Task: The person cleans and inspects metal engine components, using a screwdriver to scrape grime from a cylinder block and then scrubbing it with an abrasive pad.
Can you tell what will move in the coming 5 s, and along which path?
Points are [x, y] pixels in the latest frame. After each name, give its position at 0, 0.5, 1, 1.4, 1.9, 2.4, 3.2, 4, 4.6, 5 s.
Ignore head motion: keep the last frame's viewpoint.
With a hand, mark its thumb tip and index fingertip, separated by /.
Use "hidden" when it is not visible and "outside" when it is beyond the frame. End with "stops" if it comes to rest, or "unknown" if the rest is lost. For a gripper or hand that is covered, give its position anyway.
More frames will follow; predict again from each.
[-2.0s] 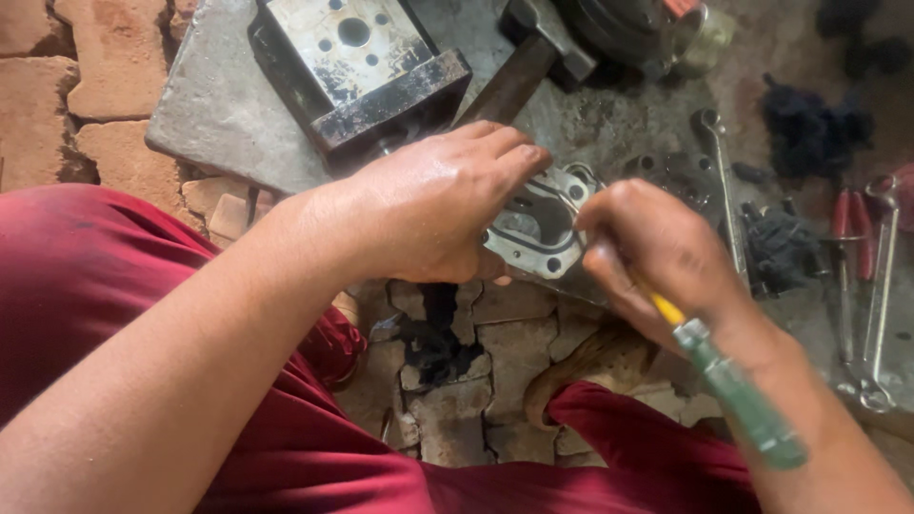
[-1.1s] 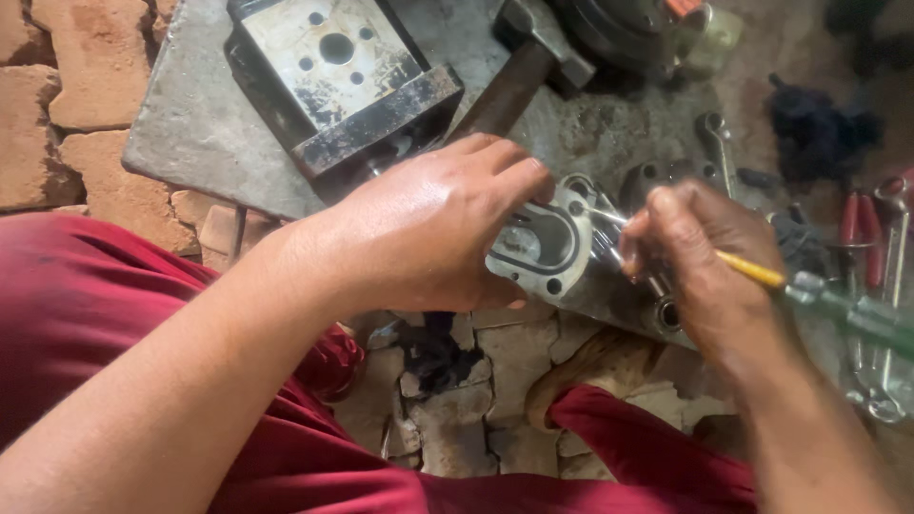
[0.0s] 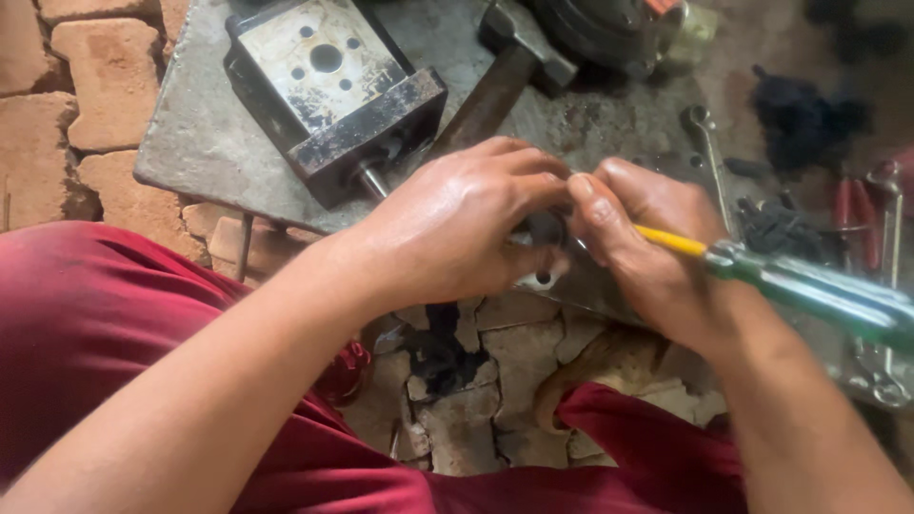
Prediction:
metal pump housing with oval bore: [534, 240] [530, 245] [534, 232] [530, 231] [532, 228] [531, 227] [528, 218] [529, 218] [530, 214] [532, 210]
screwdriver with green handle and yellow sleeve: [693, 248] [680, 199] [701, 223] [663, 230] [670, 237] [686, 194] [658, 187] [656, 142] [610, 280] [598, 274]
left hand: [554, 267]/[559, 194] [551, 202]/[556, 195] [535, 317]/[538, 122] [528, 315]/[553, 135] [527, 303]/[556, 139] [526, 301]/[558, 134] [526, 291]/[554, 135] [529, 287]/[556, 135] [529, 276]/[547, 124] [526, 270]/[528, 160]
right hand: [581, 189]/[585, 226] [770, 170]/[761, 159] [707, 213]/[717, 189] [682, 258]/[677, 225] [688, 267]/[690, 231] [725, 215]/[704, 209] [699, 226]/[685, 199] [700, 153]/[677, 145] [622, 338]/[620, 292] [607, 337]/[607, 293]

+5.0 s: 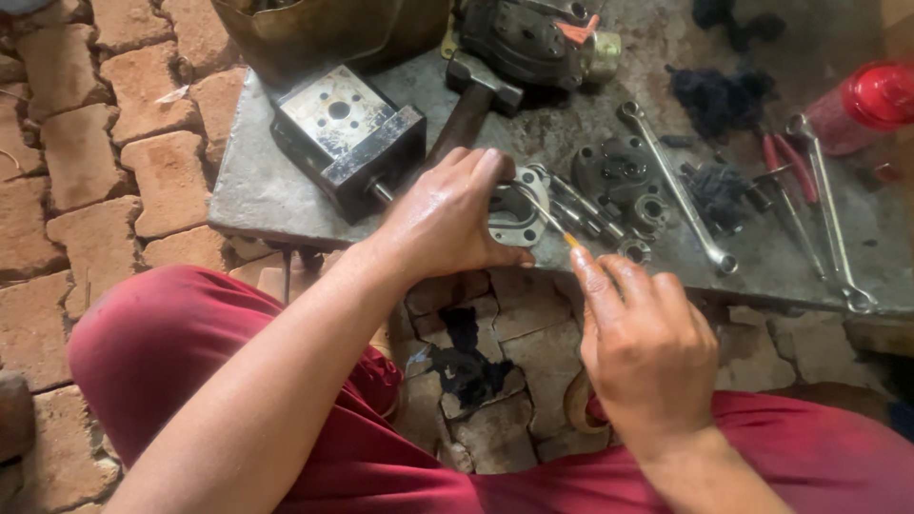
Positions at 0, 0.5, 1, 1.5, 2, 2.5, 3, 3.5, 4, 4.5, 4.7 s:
metal pump housing with oval bore: [511, 207] [511, 207] [507, 204] [506, 204] [505, 200] [513, 204] [511, 206] [511, 206] [514, 209] [528, 167] [506, 151]
screwdriver with green handle and yellow sleeve: [573, 243] [596, 164] [567, 226] [568, 255] [561, 249] [570, 247] [584, 298] [626, 248] [834, 199] [883, 183] [708, 214]
black rubber O-ring: [511, 204] [511, 204] [511, 204] [511, 204] [512, 198] [511, 196] [490, 177] [581, 243] [731, 218] stops
left hand: [520, 260]/[501, 171] [522, 266]/[498, 174] [520, 259]/[501, 170] [519, 255]/[499, 167] [527, 256]/[495, 158] [495, 188]/[493, 173] [464, 181]/[465, 163] [571, 262]/[552, 261] [510, 272]/[532, 154] [561, 197]/[504, 105] [440, 79]/[496, 101]
right hand: [594, 293]/[582, 255] [639, 169]/[613, 159] [586, 263]/[576, 238] [561, 266]/[572, 234] [553, 263]/[564, 233] [561, 262]/[568, 229] [582, 316]/[583, 291] [606, 268]/[603, 260] [801, 199]/[793, 216] [844, 201]/[847, 189] [693, 237]/[682, 215]

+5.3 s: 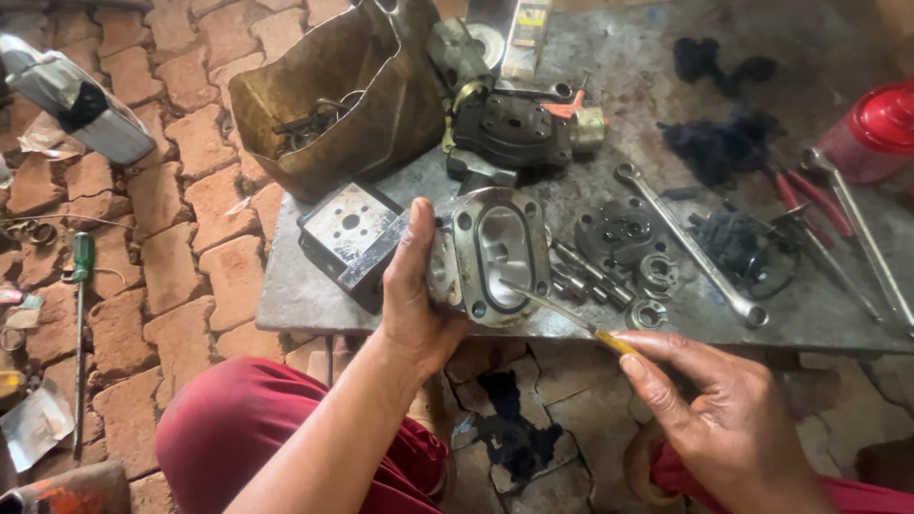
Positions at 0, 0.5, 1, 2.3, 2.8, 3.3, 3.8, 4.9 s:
metal pump housing with oval bore: [488, 257] [482, 262] [492, 282] [524, 316] [524, 317] [532, 321] [531, 318] [526, 311]
screwdriver with green handle and yellow sleeve: [614, 343] [637, 329] [576, 303] [604, 362] [598, 362] [610, 361] [593, 353] [588, 345]
black rubber O-ring: [504, 257] [490, 262] [501, 284] [530, 319] [527, 319] [538, 323] [537, 323] [529, 311]
left hand: [415, 200]/[487, 211] [412, 211]/[494, 222] [420, 241]/[489, 209] [505, 280]/[511, 264] [504, 277]/[513, 263] [523, 280]/[524, 263] [523, 281]/[526, 264] [515, 268]/[526, 254]
right hand: [634, 372]/[630, 336] [643, 348]/[648, 312] [562, 341]/[571, 303] [625, 406]/[617, 354] [631, 422]/[613, 366] [643, 410]/[624, 355] [631, 408]/[612, 356] [616, 396]/[604, 350]

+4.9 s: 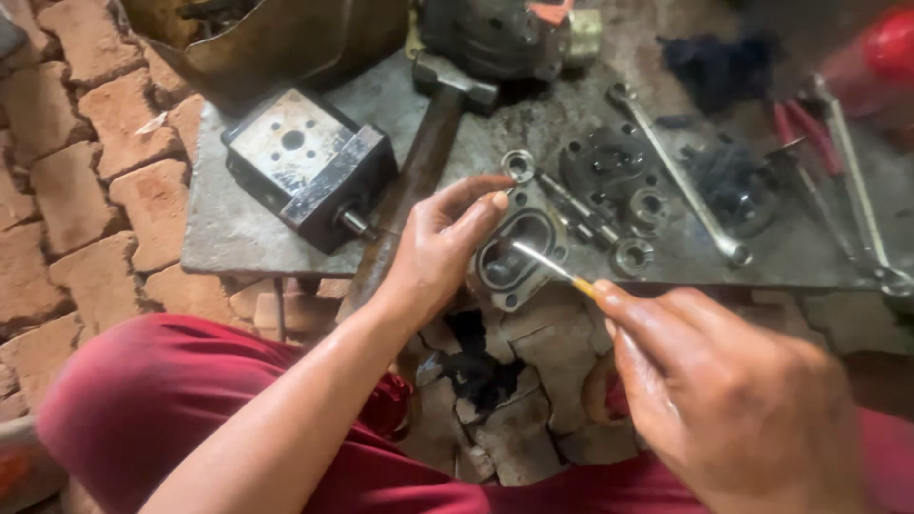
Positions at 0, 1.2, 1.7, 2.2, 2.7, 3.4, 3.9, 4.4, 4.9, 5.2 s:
metal pump housing with oval bore: [514, 250] [517, 240] [512, 240] [518, 241] [520, 238] [513, 233] [511, 234] [505, 229] [507, 230] [518, 243]
screwdriver with green handle and yellow sleeve: [587, 288] [583, 316] [578, 298] [573, 295] [589, 301] [617, 310] [777, 225] [849, 199] [912, 197] [835, 167]
black rubber O-ring: [516, 250] [516, 240] [508, 240] [515, 240] [523, 240] [548, 269] [641, 229] [748, 183] [748, 183] hidden
left hand: [502, 199]/[513, 184] [498, 195]/[511, 180] [492, 190]/[509, 177] [496, 185]/[512, 176] [510, 197]/[509, 176] [497, 188]/[504, 171] [496, 188]/[505, 173] [494, 184]/[502, 171] [507, 205]/[499, 168] [512, 207]/[507, 155]
right hand: [617, 343]/[606, 293] [580, 341]/[589, 304] [578, 337]/[586, 300] [567, 319]/[576, 282] [584, 328]/[596, 292] [618, 348]/[627, 309] [775, 268]/[789, 228] [852, 228]/[856, 199] [903, 223]/outside [827, 190]/[854, 154]

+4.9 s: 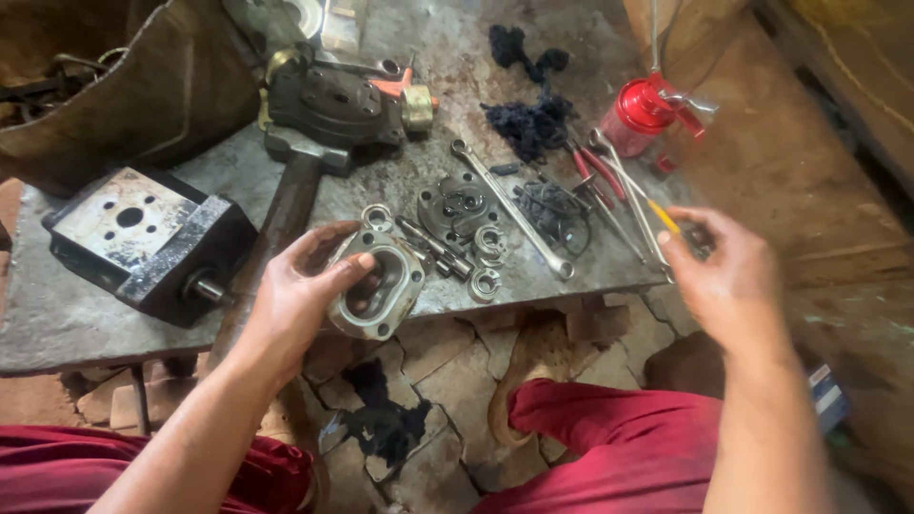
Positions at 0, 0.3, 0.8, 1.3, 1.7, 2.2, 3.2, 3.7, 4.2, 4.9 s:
metal pump housing with oval bore: [374, 286] [381, 297] [315, 278] outside outside [98, 297] [458, 271] [531, 276] [528, 289] [432, 258]
screwdriver with green handle and yellow sleeve: [665, 218] [623, 200] [616, 205] hidden hidden hidden hidden hidden hidden [617, 226]
green scrubbing rag: hidden hidden hidden hidden outside [29, 349] [128, 332] [228, 202] [163, 221] [311, 276]
black rag: [383, 421] [383, 421] [383, 421] [373, 409] [383, 387] hidden hidden [376, 423] stops
left hand: [367, 263]/[360, 230] [367, 267]/[362, 219] [308, 267]/[273, 193] outside outside outside [86, 331]/[91, 325] [213, 255]/[218, 223] [195, 240]/[196, 219] [248, 213]/[268, 237]
right hand: [664, 238]/[673, 210] [622, 217]/[632, 189] [608, 226]/[615, 207] [397, 450]/[380, 389] [412, 404]/[409, 376] [201, 356]/[210, 293] [441, 279]/[478, 212] [512, 288]/[541, 214] [527, 308]/[550, 232] [470, 274]/[442, 262]

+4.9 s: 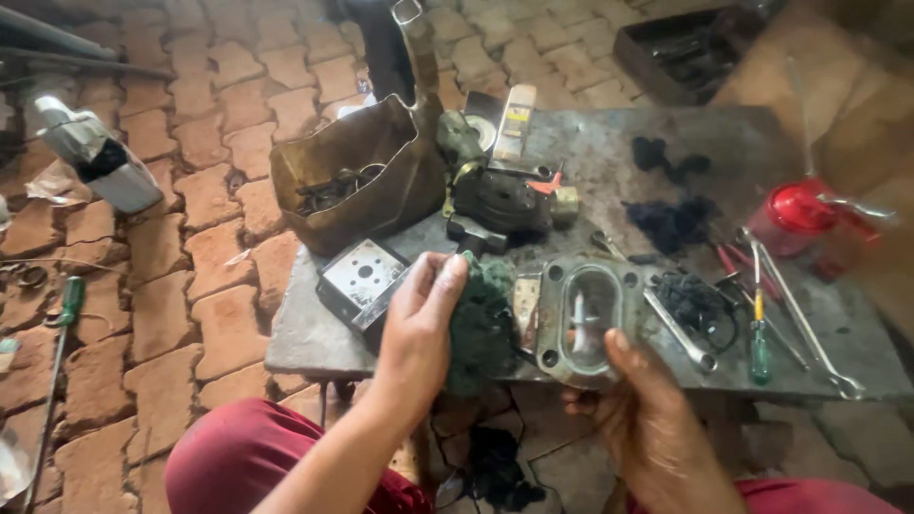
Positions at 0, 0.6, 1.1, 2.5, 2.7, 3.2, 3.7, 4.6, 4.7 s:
metal pump housing with oval bore: [578, 321] [518, 327] [480, 345] [510, 339] [506, 336] [528, 337] [512, 332] [500, 334] [491, 327]
green scrubbing rag: [480, 321] [526, 336] [564, 348] [644, 293] [556, 327] [596, 287] [461, 366] [514, 326] [512, 326]
left hand: [457, 269]/[462, 287] [475, 305]/[519, 291] [462, 314]/[521, 315] [489, 327]/[516, 315] [498, 316]/[508, 296] [463, 295]/[529, 285] [457, 279]/[522, 293] [455, 282]/[510, 255] [446, 278]/[505, 254]
right hand: [612, 338]/[585, 326] [581, 375]/[584, 297] [559, 368]/[565, 310] [635, 285]/[640, 255] [542, 352]/[573, 304] [582, 311]/[616, 288] [444, 424]/[436, 386] [491, 393]/[524, 333] [491, 392]/[522, 342]

